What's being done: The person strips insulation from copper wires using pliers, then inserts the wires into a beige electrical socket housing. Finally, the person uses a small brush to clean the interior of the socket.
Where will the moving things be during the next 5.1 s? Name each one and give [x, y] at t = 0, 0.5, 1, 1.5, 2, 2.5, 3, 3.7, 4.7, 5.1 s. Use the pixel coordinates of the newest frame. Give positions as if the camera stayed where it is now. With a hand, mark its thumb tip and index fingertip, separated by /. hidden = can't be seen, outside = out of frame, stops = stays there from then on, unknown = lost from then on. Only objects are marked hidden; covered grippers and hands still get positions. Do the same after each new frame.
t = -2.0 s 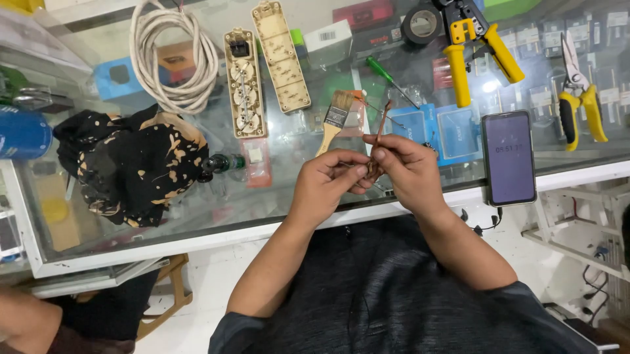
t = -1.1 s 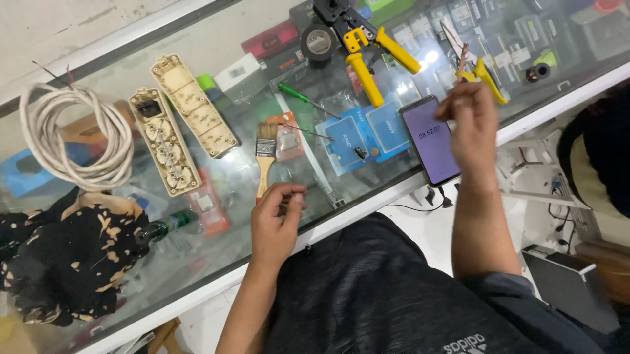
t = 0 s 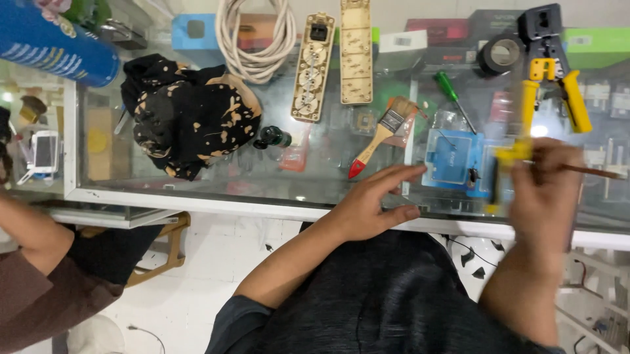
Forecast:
yellow-handled snips: [516, 146] [347, 136] [343, 143] [366, 147] [356, 157] [365, 179] [378, 191] [381, 192] [374, 195] [362, 190]
copper contact strip: [588, 171] [431, 135] [388, 175] [415, 180] [447, 134] [442, 121] [436, 139] [425, 147] [422, 144] [414, 163]
left hand: [418, 209]/[421, 167] [371, 165]/[381, 148] [381, 168]/[384, 161] [389, 176]/[386, 173] [370, 193]/[357, 156] [378, 207]/[363, 171] [376, 215]/[367, 183] [374, 218]/[375, 197] [366, 222]/[367, 203] [337, 189]/[343, 164]
right hand: [519, 170]/[535, 179] [407, 156]/[419, 152] [387, 178]/[411, 182] [388, 182]/[411, 190] [425, 160]/[432, 116] [443, 154]/[441, 136] [448, 162]/[447, 150] [441, 162]/[437, 151] [437, 160]/[429, 163] [437, 174]/[431, 181]

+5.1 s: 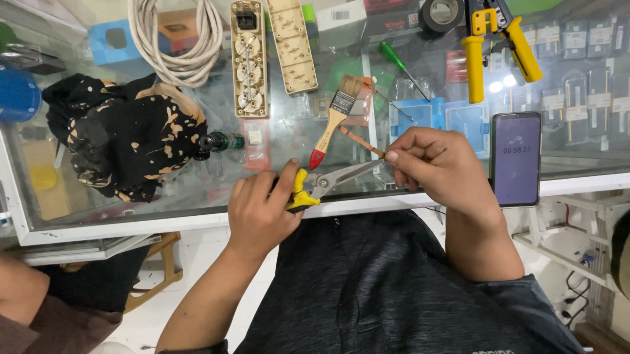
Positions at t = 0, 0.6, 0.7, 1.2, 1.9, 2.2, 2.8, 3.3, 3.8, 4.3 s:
yellow-handled snips: [322, 184] [325, 199] [326, 201] [336, 206] [338, 195] [350, 200] [335, 189] [335, 189] [335, 191] [344, 218]
copper contact strip: [369, 147] [378, 164] [393, 165] [418, 175] [401, 142] [390, 157] [389, 140] [386, 135] [386, 140] [393, 168]
left hand: [297, 187]/[297, 162] [321, 210]/[310, 163] [322, 218]/[316, 169] [329, 227]/[320, 184] [325, 200]/[313, 174] [347, 228]/[345, 198] [324, 209]/[315, 169] [323, 209]/[313, 169] [328, 214]/[319, 177] [337, 251]/[348, 251]
right hand: [394, 155]/[389, 163] [397, 171]/[388, 177] [402, 168]/[393, 170] [408, 163]/[405, 162] [411, 159]/[408, 160] [406, 160]/[402, 156] [401, 155]/[398, 153] [399, 154]/[397, 154] [398, 156]/[398, 153] [394, 165]/[390, 164]

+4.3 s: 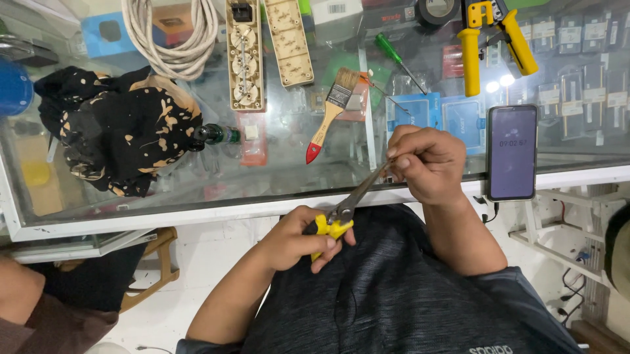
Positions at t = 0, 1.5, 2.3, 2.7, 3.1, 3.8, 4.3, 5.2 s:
yellow-handled snips: [343, 210] [335, 215] [328, 191] [323, 186] [333, 213] [311, 193] [312, 174] [312, 172]
copper contact strip: [391, 160] [379, 161] [379, 144] [360, 143] [369, 157] [372, 122] [374, 121] [360, 122]
left hand: [335, 243]/[347, 244] [319, 247]/[334, 258] [319, 216]/[312, 184] [314, 207]/[301, 178] [321, 241]/[333, 251] [310, 222]/[300, 171] [302, 198]/[283, 156] [298, 185]/[279, 153]
right hand: [393, 157]/[388, 156] [384, 160]/[380, 161] [412, 151]/[388, 153] [388, 148]/[376, 154] [384, 153]/[372, 158] [387, 137]/[380, 151] [387, 137]/[378, 149] [377, 135]/[371, 147]

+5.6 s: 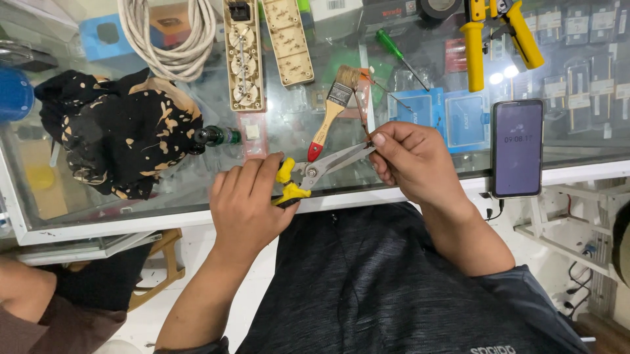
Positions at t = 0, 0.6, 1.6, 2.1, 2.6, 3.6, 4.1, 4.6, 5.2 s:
yellow-handled snips: [311, 173] [326, 182] [330, 179] [324, 172] [324, 169] [268, 208] [260, 190] [252, 167] [260, 163]
copper contact strip: [363, 121] [374, 101] [414, 177] [385, 167] [365, 143] [293, 117] [301, 122] [374, 113] [358, 120]
left hand: [295, 185]/[279, 156] [324, 206]/[319, 179] [324, 201]/[322, 174] [320, 192]/[310, 164] [322, 187]/[312, 161] [283, 226]/[289, 223] [270, 209]/[269, 186] [260, 191]/[232, 152] [284, 184]/[266, 159]
right hand: [376, 135]/[369, 149] [378, 133]/[370, 135] [417, 121]/[381, 137] [372, 138]/[360, 137] [369, 131]/[365, 119] [305, 154]/[292, 162] [301, 154]/[303, 132] [348, 138]/[350, 133] [338, 144]/[340, 141]

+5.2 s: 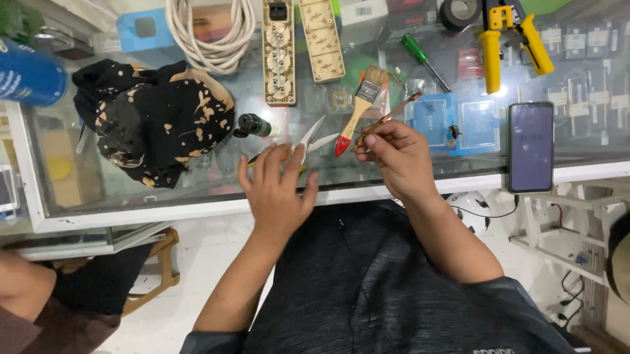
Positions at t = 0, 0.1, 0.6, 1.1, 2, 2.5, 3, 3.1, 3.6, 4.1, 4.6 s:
copper contact strip: [391, 114] [385, 111] [369, 107] [342, 143] [376, 164] [377, 174] [378, 166] [377, 165] [371, 160] [350, 153] [318, 126]
left hand: [318, 173]/[303, 148] [338, 168]/[327, 147] [342, 135]/[345, 145] [332, 145]/[336, 144] [365, 176]/[367, 166] [368, 185]/[369, 172] [371, 170]/[369, 165] [371, 168]/[369, 167] [360, 163]/[356, 155] [343, 157]/[344, 156] [305, 136]/[305, 134]
right hand: [370, 136]/[372, 134] [364, 133]/[366, 132] [361, 136]/[358, 134] [379, 146]/[383, 122] [408, 173]/[403, 165] [407, 169]/[403, 166] [403, 167]/[399, 162] [403, 167]/[399, 162] [408, 162]/[404, 157] [396, 164]/[393, 157] [437, 104]/[438, 96]

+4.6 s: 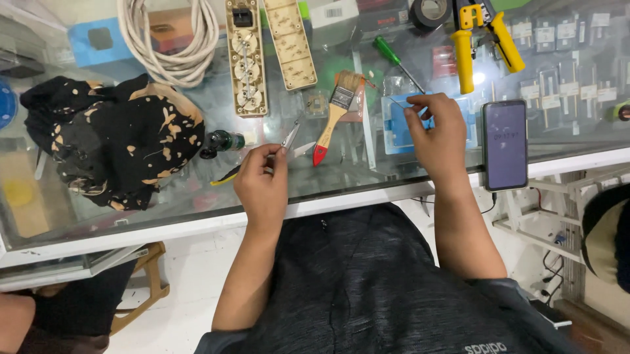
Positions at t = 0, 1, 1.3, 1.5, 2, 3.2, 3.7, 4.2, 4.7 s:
yellow-handled snips: [285, 146] [285, 146] [285, 146] [285, 146] [285, 146] [285, 146] [285, 146] [285, 146] [259, 178]
copper contact strip: [289, 140] [284, 158] [267, 168] [276, 171] [287, 168] [340, 131] [453, 87] [392, 142] [365, 145]
copper contact strip: [391, 99] [302, 130] stops
small wooden paintbrush with red tip: [338, 110] [338, 110] [338, 110] [338, 110] [338, 110] [338, 110] [387, 112] [391, 106] [391, 106]
left hand: [276, 150]/[277, 149] [296, 180]/[297, 178] [280, 189]/[283, 187] [289, 190]/[290, 189] [295, 191]/[296, 191] [330, 157]/[336, 155] [392, 142]/[382, 117] [297, 197]/[261, 167] [263, 213]/[229, 179]
right hand: [409, 110]/[409, 102] [350, 147]/[345, 140] [348, 158]/[345, 156] [397, 125]/[397, 124] [378, 88]/[369, 68] [341, 138]/[334, 132] [449, 100]/[441, 95] [397, 150]/[388, 148] [369, 155]/[359, 152]

